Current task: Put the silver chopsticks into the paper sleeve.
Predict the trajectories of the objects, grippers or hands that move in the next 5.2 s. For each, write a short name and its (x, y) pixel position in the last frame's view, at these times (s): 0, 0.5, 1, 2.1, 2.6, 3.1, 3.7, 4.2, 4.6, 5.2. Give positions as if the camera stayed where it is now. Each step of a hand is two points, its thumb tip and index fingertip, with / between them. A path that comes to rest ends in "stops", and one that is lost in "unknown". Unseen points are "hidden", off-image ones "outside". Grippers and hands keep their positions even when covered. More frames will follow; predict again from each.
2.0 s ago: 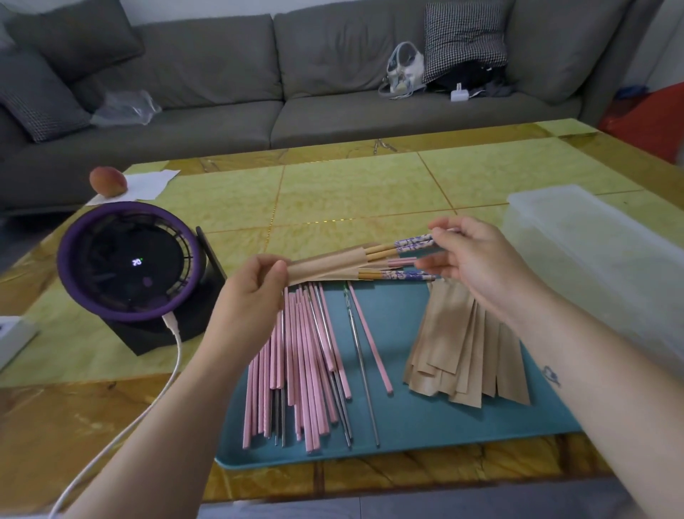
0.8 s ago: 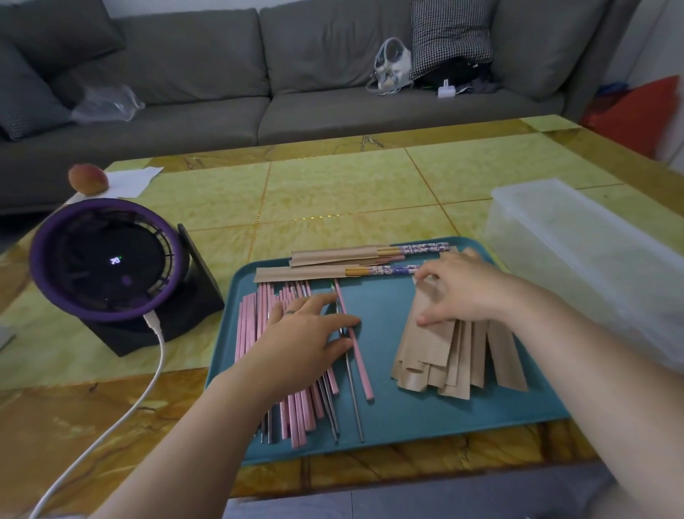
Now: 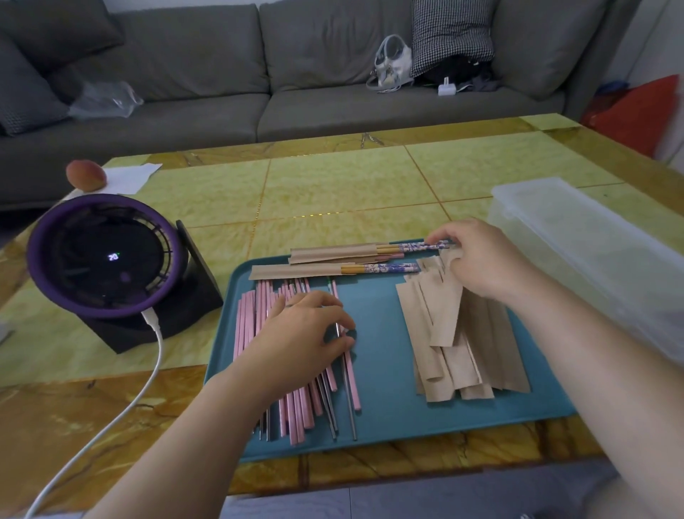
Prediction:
brown paper sleeve: (448, 300) (358, 306) (239, 268) (184, 267) (175, 268) (180, 267) (182, 273) (280, 315) (312, 323) (316, 336)
silver chopsticks: (347, 383) (347, 383) (347, 383) (365, 364) (322, 320) (318, 346) (323, 301) (417, 194) (447, 210) (406, 247)
left hand: (353, 332)/(359, 320) (365, 275)/(382, 282) (260, 256)/(273, 247) (217, 250)/(230, 238) (211, 250)/(223, 236) (210, 249)/(224, 236) (194, 243)/(224, 246) (301, 287)/(313, 285) (340, 288)/(355, 304) (342, 303)/(365, 321)
right hand: (463, 257)/(425, 235) (357, 255)/(338, 233) (329, 335)/(313, 337) (338, 310)/(343, 317) (318, 298)/(314, 309) (313, 318)/(318, 323) (316, 286)/(317, 298) (429, 153)/(408, 178) (460, 171)/(445, 193) (396, 222)/(383, 237)

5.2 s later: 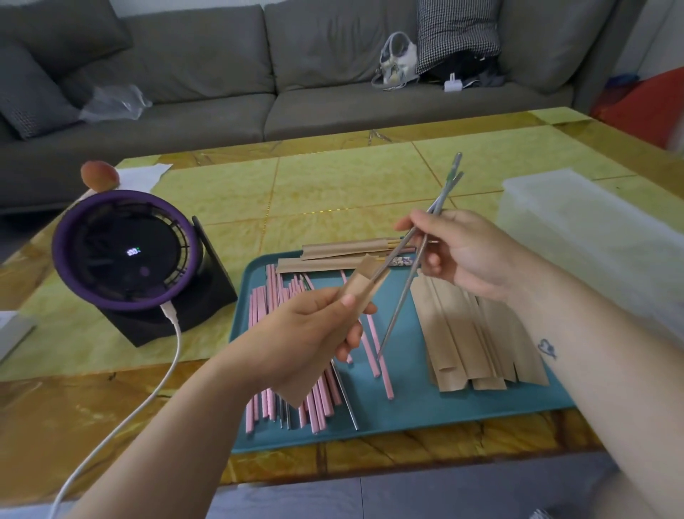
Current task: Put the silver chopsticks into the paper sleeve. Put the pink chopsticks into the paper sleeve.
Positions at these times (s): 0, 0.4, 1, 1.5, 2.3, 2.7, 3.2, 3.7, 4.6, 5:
brown paper sleeve: (331, 326) (335, 332) (325, 332) (333, 336) (322, 252) (317, 246) (389, 240) (407, 254) stops
silver chopsticks: (419, 238) (425, 243) (424, 237) (400, 252) (369, 205) (269, 166) (325, 240) (329, 261) stops
brown paper sleeve: hidden hidden hidden hidden hidden hidden (431, 324) (432, 324) (342, 269) (292, 265)
left hand: (356, 295)/(378, 312) (362, 301)/(381, 321) (356, 304)/(367, 317) (367, 308)/(381, 323) (327, 259)/(325, 220) (316, 228)/(332, 213) (368, 319)/(369, 280) (375, 335)/(374, 295) (349, 275)/(361, 288) (295, 258)/(281, 227)
right hand: (408, 215)/(395, 229) (414, 215)/(406, 226) (475, 174)/(451, 192) (422, 196)/(452, 166) (414, 178)/(408, 165) (333, 288)/(323, 261) (416, 242)/(411, 240) (404, 311)/(418, 277) (356, 229)/(359, 239) (393, 333)/(358, 347)

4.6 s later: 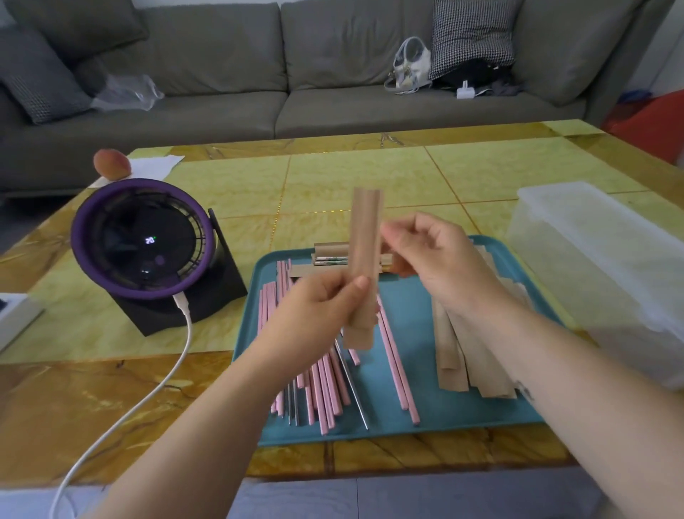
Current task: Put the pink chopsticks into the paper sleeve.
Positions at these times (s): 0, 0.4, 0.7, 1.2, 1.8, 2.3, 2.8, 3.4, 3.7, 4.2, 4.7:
brown paper sleeve: (363, 268) (310, 262) (311, 275) (295, 260) (291, 247) (291, 251) (302, 252) (307, 244) (311, 247) (312, 248) (292, 258)
pink chopsticks: (395, 358) (388, 355) (394, 355) (410, 238) (458, 230) (470, 225) (446, 234) (437, 232) (425, 246) (412, 256) (455, 221)
left hand: (366, 275)/(376, 289) (311, 255)/(298, 224) (309, 254)/(328, 252) (299, 259)/(270, 234) (313, 241)/(313, 244) (315, 243)/(318, 243) (330, 248)/(334, 251) (328, 243)/(332, 245) (338, 250)/(344, 248) (340, 252)/(345, 250) (323, 257)/(328, 256)
right hand: (375, 229)/(378, 239) (404, 335)/(368, 348) (412, 343)/(384, 350) (392, 242)/(385, 248) (472, 205)/(462, 214) (484, 194)/(470, 209) (457, 207)/(445, 217) (443, 213)/(428, 215) (429, 236)/(410, 228) (407, 243)/(407, 247) (509, 183)/(493, 195)

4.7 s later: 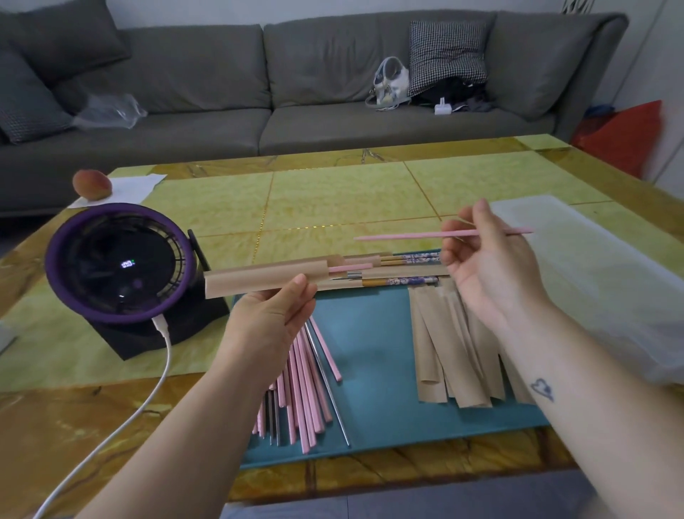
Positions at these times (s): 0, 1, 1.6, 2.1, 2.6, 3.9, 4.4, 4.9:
brown paper sleeve: (274, 276) (305, 278) (356, 263) (365, 267) stops
pink chopsticks: (427, 238) (378, 269) (419, 251) (420, 266) stops
brown paper sleeve: (453, 348) (453, 348) (453, 348) (453, 348) (453, 341) (90, 379) (118, 346) (154, 349)
left hand: (303, 275)/(308, 274) (333, 281)/(339, 281) (308, 275)/(305, 257) (350, 345)/(348, 312) (349, 350)/(349, 318) (236, 288)/(239, 263) (253, 276)/(292, 271) (222, 264)/(285, 268)
right hand: (477, 200)/(462, 213) (407, 231)/(385, 227) (405, 245)/(402, 243) (423, 290)/(424, 275) (432, 301)/(423, 270) (351, 308)/(350, 302) (330, 333)/(318, 329) (342, 337)/(329, 326)

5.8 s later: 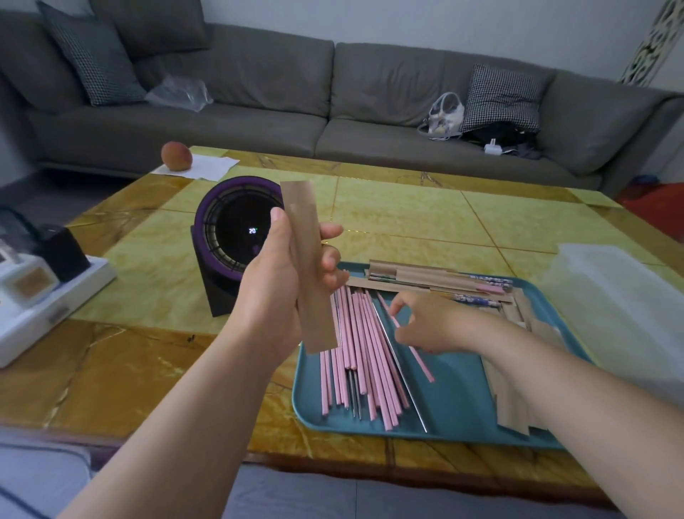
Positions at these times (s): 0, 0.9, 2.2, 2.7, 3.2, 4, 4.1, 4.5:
brown paper sleeve: (309, 265) (296, 270) (329, 300) (401, 360) (420, 357) (410, 357) (407, 354) (408, 369)
pink chopsticks: (408, 340) (381, 320) (479, 219) (518, 263) (528, 261) (476, 291) (490, 289) (506, 278)
left hand: (283, 206)/(346, 233) (269, 207)/(331, 234) (318, 236)/(370, 273) (423, 306)/(437, 352) (445, 304)/(460, 353) (453, 334)/(457, 353) (449, 331)/(452, 349) (456, 342)/(459, 363)
right hand: (399, 330)/(387, 318) (396, 324)/(379, 339) (462, 198)/(441, 233) (502, 229)/(485, 250) (499, 238)/(493, 259) (451, 277)/(427, 279) (480, 248)/(449, 259) (538, 231)/(523, 256)

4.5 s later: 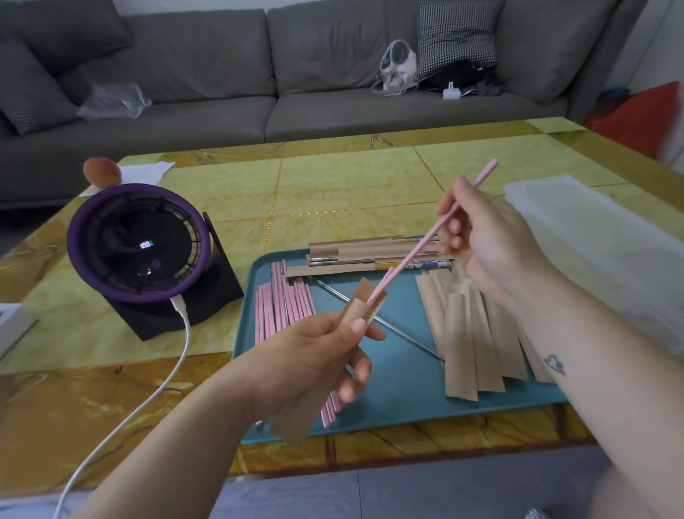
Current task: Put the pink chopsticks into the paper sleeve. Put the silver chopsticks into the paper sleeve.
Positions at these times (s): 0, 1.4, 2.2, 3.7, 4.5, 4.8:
brown paper sleeve: (329, 362) (329, 263) (407, 247) stops
pink chopsticks: (425, 241) (283, 226) (354, 239) stops
brown paper sleeve: (460, 348) (460, 348) (459, 340) (269, 269) (138, 261) (94, 260)
silver chopsticks: (385, 323) (385, 323) (385, 323) (385, 323) (328, 267) (287, 315)
left hand: (371, 324)/(386, 343) (315, 238)/(342, 225) (372, 327)/(377, 301) (289, 251)/(314, 257) (212, 226)/(245, 228) (195, 227)/(227, 225)
right hand: (454, 180)/(439, 213) (355, 290)/(353, 294) (445, 280)/(440, 267) (378, 303)/(374, 295) (331, 281)/(350, 295) (293, 327)/(302, 341)

